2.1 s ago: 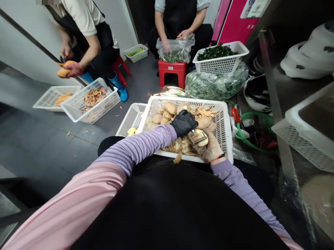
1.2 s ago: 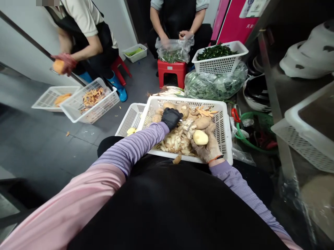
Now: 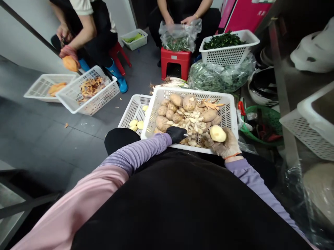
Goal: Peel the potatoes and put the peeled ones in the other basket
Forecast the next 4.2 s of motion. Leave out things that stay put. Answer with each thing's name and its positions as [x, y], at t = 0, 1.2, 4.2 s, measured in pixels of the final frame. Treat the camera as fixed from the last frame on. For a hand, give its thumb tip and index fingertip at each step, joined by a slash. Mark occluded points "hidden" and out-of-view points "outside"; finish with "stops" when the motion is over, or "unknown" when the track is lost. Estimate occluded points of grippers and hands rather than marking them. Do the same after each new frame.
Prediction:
metal vegetable peeler: [190, 137] [174, 132] [195, 117]
large potato: [209, 115] [204, 114] [201, 127]
left hand: [184, 139]/[183, 137] [170, 135]/[170, 135] [188, 106]/[191, 106]
right hand: [223, 127]/[217, 126] [212, 103]/[210, 101] [198, 131]/[195, 124]

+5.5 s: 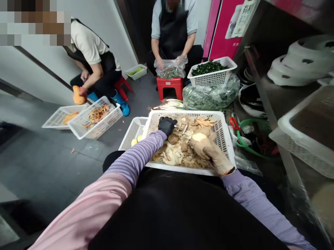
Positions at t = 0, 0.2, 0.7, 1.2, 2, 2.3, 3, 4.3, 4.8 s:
metal vegetable peeler: [182, 128] [194, 133] [187, 127] [190, 139] [190, 142] [190, 153] [192, 148] [198, 147] [198, 144]
large potato: hidden hidden hidden hidden [207, 154] [205, 152] [198, 154] [203, 148] [200, 148]
left hand: [178, 124]/[180, 122] [180, 124]/[183, 122] [179, 127]/[182, 124] [191, 141]/[192, 142] [182, 153]/[188, 147] [176, 153]/[183, 150] [189, 134]/[182, 135] [198, 134]/[189, 135] [190, 127]/[183, 128]

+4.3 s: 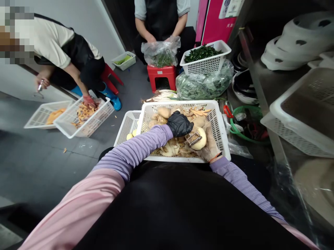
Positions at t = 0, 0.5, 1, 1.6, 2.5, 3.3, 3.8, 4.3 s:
metal vegetable peeler: [194, 138] [193, 135] [178, 124] [175, 127] [187, 124] [195, 138] [187, 125] [181, 124]
left hand: [193, 125]/[184, 127] [185, 118]/[177, 120] [178, 115]/[172, 117] [174, 117]/[168, 119] [183, 117]/[176, 120] [192, 124]/[184, 126] [183, 114]/[176, 116] [173, 113]/[167, 118]
right hand: [206, 126]/[192, 127] [198, 128]/[195, 127] [200, 132]/[193, 128] [203, 139]/[196, 129] [204, 127]/[198, 126] [206, 125]/[196, 124] [202, 131]/[199, 127] [205, 129]/[200, 129]

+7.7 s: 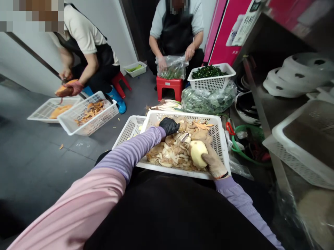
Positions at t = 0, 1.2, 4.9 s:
metal vegetable peeler: [184, 138] [184, 134] [172, 161]
left hand: [183, 124]/[176, 127] [185, 123]/[178, 125] [168, 152]/[163, 156]

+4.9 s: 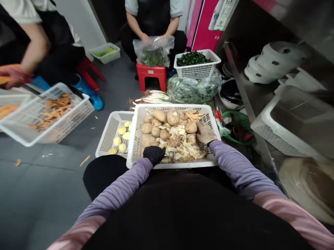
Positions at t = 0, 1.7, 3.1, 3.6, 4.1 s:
metal vegetable peeler: [170, 157] [174, 133] [181, 132] [180, 123] hidden
oval potato: [192, 127] [190, 148] [195, 145] [197, 148] [199, 151]
left hand: [165, 148]/[159, 153] [178, 123]/[170, 124] [176, 121]/[168, 124] [176, 124]/[174, 131] unknown
right hand: [197, 136]/[195, 127] [188, 151]/[190, 140] [191, 155]/[190, 136] unknown

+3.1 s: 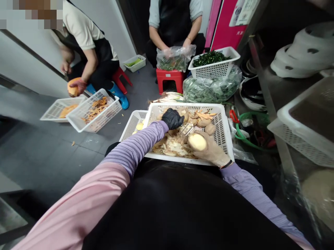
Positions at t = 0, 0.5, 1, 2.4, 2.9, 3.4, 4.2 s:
metal vegetable peeler: [187, 129] [185, 119] hidden [191, 128] [202, 140] [187, 124] [199, 139]
oval potato: [197, 142] [197, 143] [197, 145] [199, 141] [206, 139] [204, 141] [208, 141]
left hand: [182, 118]/[176, 121] [181, 120]/[179, 127] unknown

